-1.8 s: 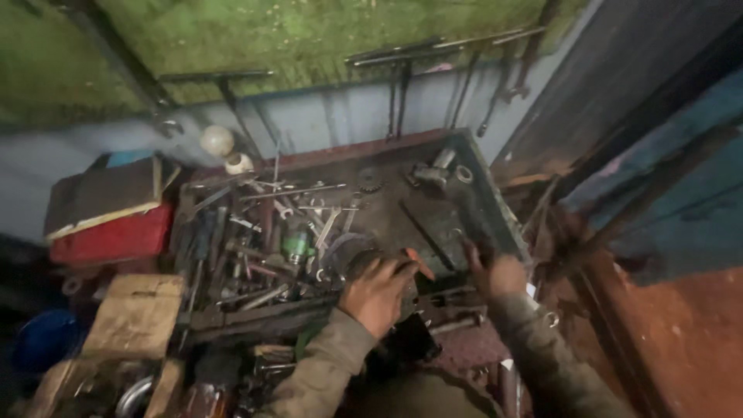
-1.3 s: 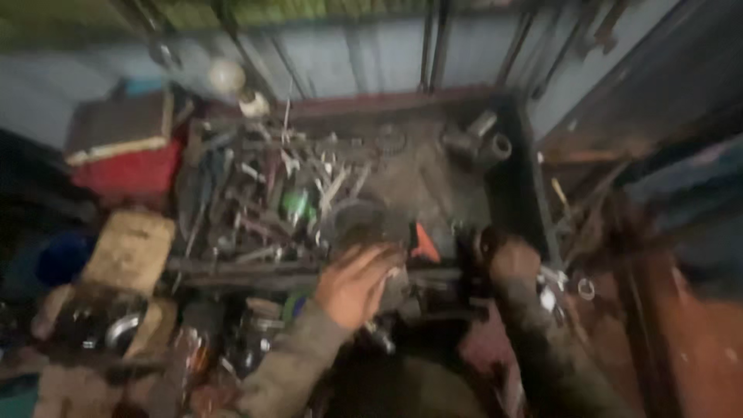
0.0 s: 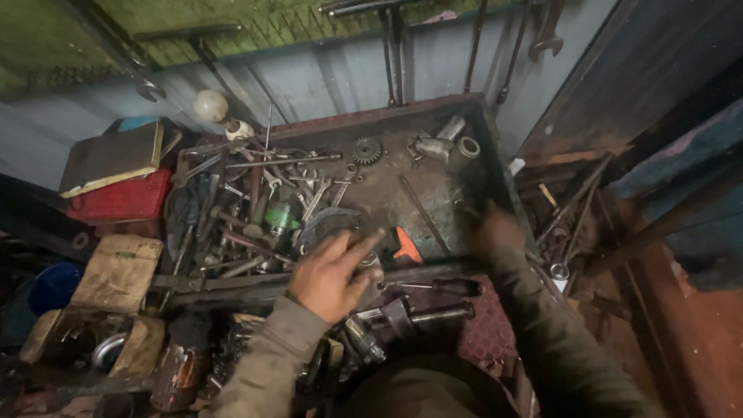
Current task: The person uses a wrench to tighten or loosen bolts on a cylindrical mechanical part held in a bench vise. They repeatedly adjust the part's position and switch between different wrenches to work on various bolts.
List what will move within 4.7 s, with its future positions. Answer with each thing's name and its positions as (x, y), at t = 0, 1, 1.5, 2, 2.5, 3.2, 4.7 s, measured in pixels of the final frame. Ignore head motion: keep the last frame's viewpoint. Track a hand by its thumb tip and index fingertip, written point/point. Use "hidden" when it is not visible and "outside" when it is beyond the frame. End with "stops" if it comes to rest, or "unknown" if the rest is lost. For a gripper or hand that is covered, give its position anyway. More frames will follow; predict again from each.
left hand: (372, 277)/(376, 236) (367, 270)/(363, 247) (380, 264)/(362, 246) (381, 274)/(369, 238) (365, 270)/(378, 240) (379, 268)/(356, 241) (378, 265)/(364, 246)
right hand: (464, 218)/(485, 209) (464, 215)/(483, 208) (462, 217)/(480, 206) (464, 217)/(479, 212) (465, 217)/(477, 213) (463, 219)/(482, 210) (434, 242)/(450, 236)

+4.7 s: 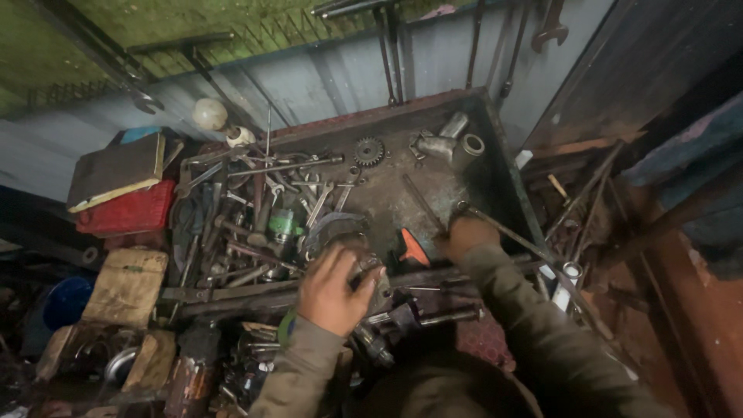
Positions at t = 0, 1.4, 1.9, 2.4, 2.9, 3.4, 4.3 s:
cylindrical metal motor part: (353, 261) (336, 250) (328, 261) (322, 259) (322, 255) stops
dark straight metal rod: (427, 209) (416, 318) (383, 320) hidden hidden hidden hidden
left hand: (380, 271)/(365, 253) (367, 262)/(364, 247) (363, 265)/(362, 248) stops
right hand: (438, 243)/(455, 236) (467, 352)/(474, 357) (394, 356)/(395, 333) (386, 341)/(401, 317) (381, 308)/(386, 297) (372, 299)/(377, 290) (368, 303)/(381, 285)

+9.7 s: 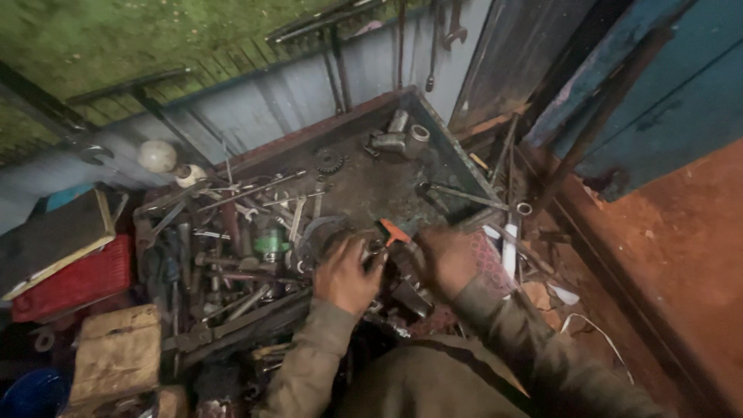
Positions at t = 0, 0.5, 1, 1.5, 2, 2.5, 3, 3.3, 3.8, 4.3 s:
long double-ended ring wrench: (472, 197) (470, 196) (445, 224) (437, 225) (441, 272) (446, 247) (435, 229) (425, 217) (437, 223) (423, 273)
left hand: (382, 255)/(372, 234) (362, 263)/(344, 232) (350, 281)/(341, 263) (346, 280)/(337, 262) (353, 282)/(343, 259) (358, 280)/(343, 258) (366, 261)/(347, 235) (361, 259)/(347, 235) stops
right hand: (411, 252)/(421, 241) (450, 197)/(459, 188) (433, 236)/(426, 233) (413, 237)/(415, 227) (418, 258)/(417, 256) (411, 243)/(410, 236) (408, 250)/(418, 242) (407, 238)/(413, 228) (411, 245)/(424, 238) (399, 258)/(403, 262)

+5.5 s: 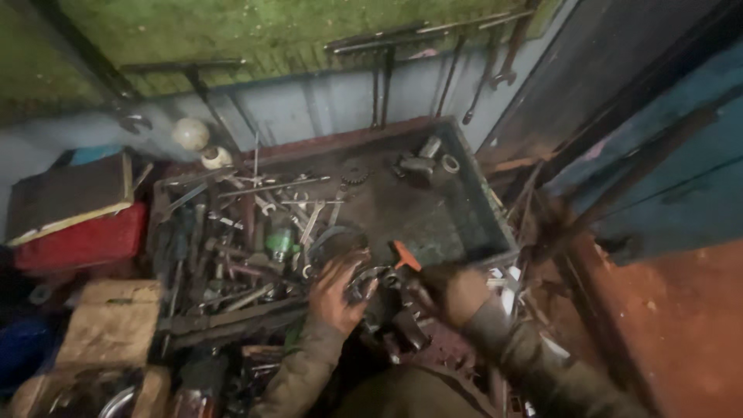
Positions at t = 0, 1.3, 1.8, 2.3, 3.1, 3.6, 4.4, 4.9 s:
long double-ended ring wrench: (448, 279) (438, 310) (453, 277) (438, 314) (452, 248) (452, 279) (423, 247) (392, 223)
cylindrical metal motor part: (358, 269) (358, 268) (356, 270) (354, 271) (358, 269) (355, 271) (352, 275) (346, 282)
left hand: (374, 279)/(365, 255) (373, 280)/(365, 253) (371, 279)/(364, 254) (370, 281)/(362, 254) (369, 279)/(361, 254) (365, 282)/(359, 255) (355, 305)/(331, 275) (359, 305)/(335, 277)
right hand: (415, 290)/(420, 282) (414, 289)/(416, 291) (411, 282)/(423, 276) (405, 295)/(411, 293) (404, 277)/(424, 264) (408, 289)/(407, 275) (379, 290)/(372, 271) (358, 281)/(355, 266)

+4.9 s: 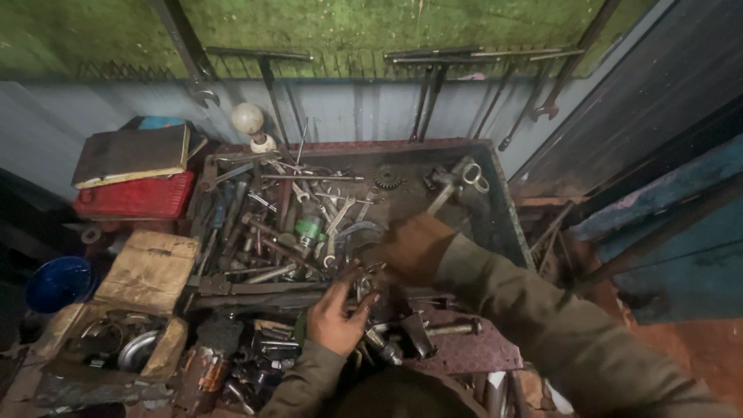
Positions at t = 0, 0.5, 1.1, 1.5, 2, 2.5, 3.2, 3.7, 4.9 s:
long double-ended ring wrench: (420, 226) (440, 266) (442, 292) (438, 260) (424, 320) (439, 278) (436, 281) (431, 313) (426, 319)
left hand: (375, 298)/(357, 267) (373, 297)/(358, 266) (378, 300)/(353, 259) (389, 308)/(351, 253) (384, 309)/(352, 252) (386, 304)/(352, 253) stops
right hand: (379, 274)/(378, 260) (424, 275)/(435, 267) (419, 294)/(437, 292) (410, 275)/(428, 261) (408, 315)/(410, 308) (415, 289)/(424, 276) (413, 290)/(431, 287) (413, 307)/(417, 298) (403, 311)/(411, 307)

